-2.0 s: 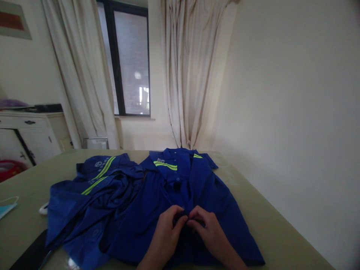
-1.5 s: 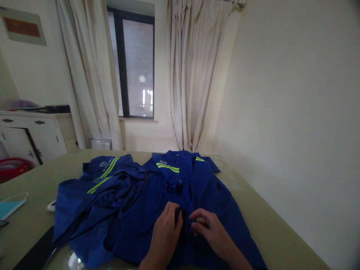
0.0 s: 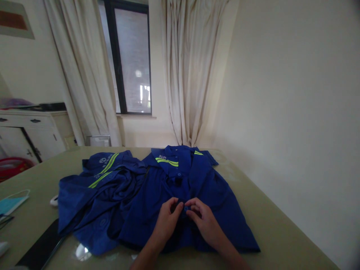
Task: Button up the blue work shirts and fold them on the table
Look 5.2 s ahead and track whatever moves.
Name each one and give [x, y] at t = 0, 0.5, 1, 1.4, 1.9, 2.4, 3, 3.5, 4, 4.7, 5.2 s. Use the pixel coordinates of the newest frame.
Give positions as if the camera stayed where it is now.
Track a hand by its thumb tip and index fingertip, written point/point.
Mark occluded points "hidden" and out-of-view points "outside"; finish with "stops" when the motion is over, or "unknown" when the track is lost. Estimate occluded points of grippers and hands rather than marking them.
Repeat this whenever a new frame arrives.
left hand: [184, 201]/[183, 207] [185, 205]/[187, 207] [184, 206]/[187, 206] [183, 206]/[186, 205] [182, 207]/[186, 206] [184, 207]/[187, 207] [184, 200]/[187, 207] [187, 204]/[185, 208] [189, 204]/[188, 208] [191, 207]/[190, 205] [159, 243]/[169, 222]
right hand: [186, 210]/[185, 207] [186, 208]/[189, 209] [186, 210]/[188, 209] [186, 209]/[186, 207] [186, 208]/[185, 207] [186, 208]/[186, 209] [192, 206]/[187, 204] [191, 206]/[188, 204] [190, 204]/[193, 214] [190, 203]/[193, 213] [206, 247]/[203, 213]

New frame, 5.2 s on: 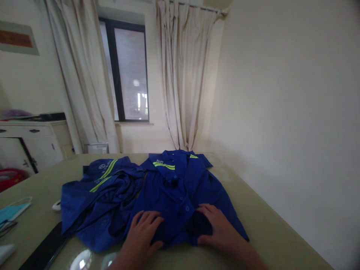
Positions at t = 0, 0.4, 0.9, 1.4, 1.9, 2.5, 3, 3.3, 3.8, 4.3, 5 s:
left hand: [156, 239]/[165, 220] [113, 227]/[125, 217] [127, 237]/[143, 228] [162, 233]/[176, 225] [177, 236]/[187, 225] [182, 242]/[184, 238] [182, 240]/[187, 238] [186, 261]/[191, 251] [179, 240]/[179, 228] [179, 242]/[180, 218] [179, 224]/[175, 218]
right hand: [199, 240]/[197, 210] [234, 233]/[224, 219] [236, 235]/[228, 219] [247, 233]/[233, 227] [183, 204]/[184, 202] [185, 200]/[182, 189] [184, 198]/[185, 196] [182, 201]/[185, 204] [183, 193]/[185, 199] [175, 207]/[179, 202] [191, 250]/[181, 229]

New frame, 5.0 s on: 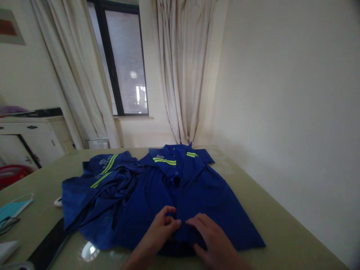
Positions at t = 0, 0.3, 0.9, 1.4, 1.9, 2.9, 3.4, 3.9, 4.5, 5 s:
left hand: [182, 219]/[178, 212] [182, 237]/[178, 218] [177, 213]/[177, 201] [178, 212]/[179, 207] [178, 216]/[179, 211] [178, 213]/[182, 215] [178, 212]/[181, 214] [178, 212]/[182, 215] [179, 212]/[182, 214] [175, 210]/[176, 213]
right hand: [194, 244]/[185, 223] [194, 236]/[185, 224] [183, 210]/[179, 211] [184, 207]/[181, 209] [189, 201]/[189, 203] [186, 210]/[184, 213] [187, 211]/[183, 211] [187, 210]/[182, 210] [186, 211]/[180, 213] [186, 210]/[183, 212]

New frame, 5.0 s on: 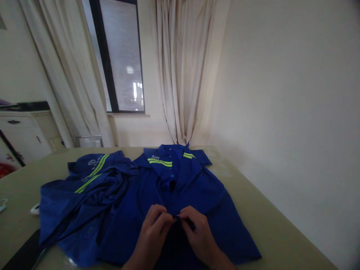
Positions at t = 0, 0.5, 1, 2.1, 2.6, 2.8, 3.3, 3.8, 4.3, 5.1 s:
blue work shirt with neon stripes: [175, 197] [176, 198] [175, 201] [177, 206] [177, 208] [177, 207] [177, 204] [176, 201] [177, 202] [176, 196]
left hand: [170, 219]/[171, 222] [173, 215]/[177, 213] [172, 216]/[174, 216] [169, 220]/[172, 221] [173, 224]/[173, 224] [173, 227]/[172, 223] [174, 249]/[176, 256] [165, 223]/[169, 202] [158, 227]/[166, 226] [175, 207]/[175, 207]
right hand: [182, 218]/[178, 221] [181, 213]/[178, 215] [179, 215]/[179, 214] [175, 222]/[173, 215] [178, 228]/[173, 220] [177, 229]/[174, 220] [178, 219]/[180, 219] [178, 213]/[178, 211] [186, 210]/[188, 214] [184, 201]/[184, 201]

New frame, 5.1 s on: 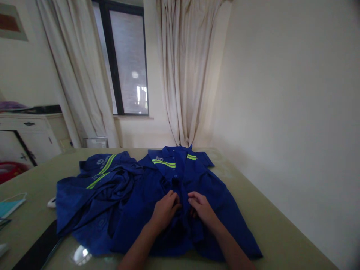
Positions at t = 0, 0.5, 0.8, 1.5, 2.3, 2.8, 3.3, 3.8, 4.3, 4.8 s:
left hand: [178, 205]/[178, 206] [179, 202]/[178, 205] [183, 202]/[183, 198] [184, 210]/[185, 204] [185, 209]/[182, 213] [186, 214]/[181, 218] [184, 211]/[182, 217] [182, 212]/[181, 217] [177, 207]/[174, 215] [179, 214]/[185, 210]
right hand: [187, 200]/[187, 200] [189, 197]/[188, 193] [188, 197]/[188, 198] [184, 207]/[187, 203] [186, 206]/[187, 204] [182, 209]/[185, 207] [181, 208]/[185, 207] [182, 209]/[188, 207] [192, 213]/[188, 212] [181, 222]/[187, 221]

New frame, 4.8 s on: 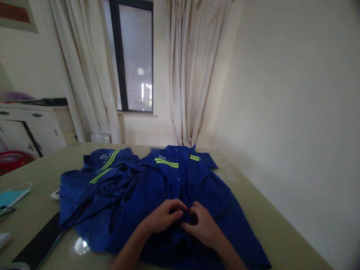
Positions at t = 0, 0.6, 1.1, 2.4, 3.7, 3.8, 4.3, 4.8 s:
left hand: [181, 215]/[187, 211] [182, 211]/[189, 211] [181, 203]/[186, 202] [182, 205]/[186, 205] stops
right hand: [183, 224]/[189, 222] [190, 207]/[196, 213] [192, 210]/[193, 208] [196, 213]/[196, 211] [188, 204]/[186, 205] stops

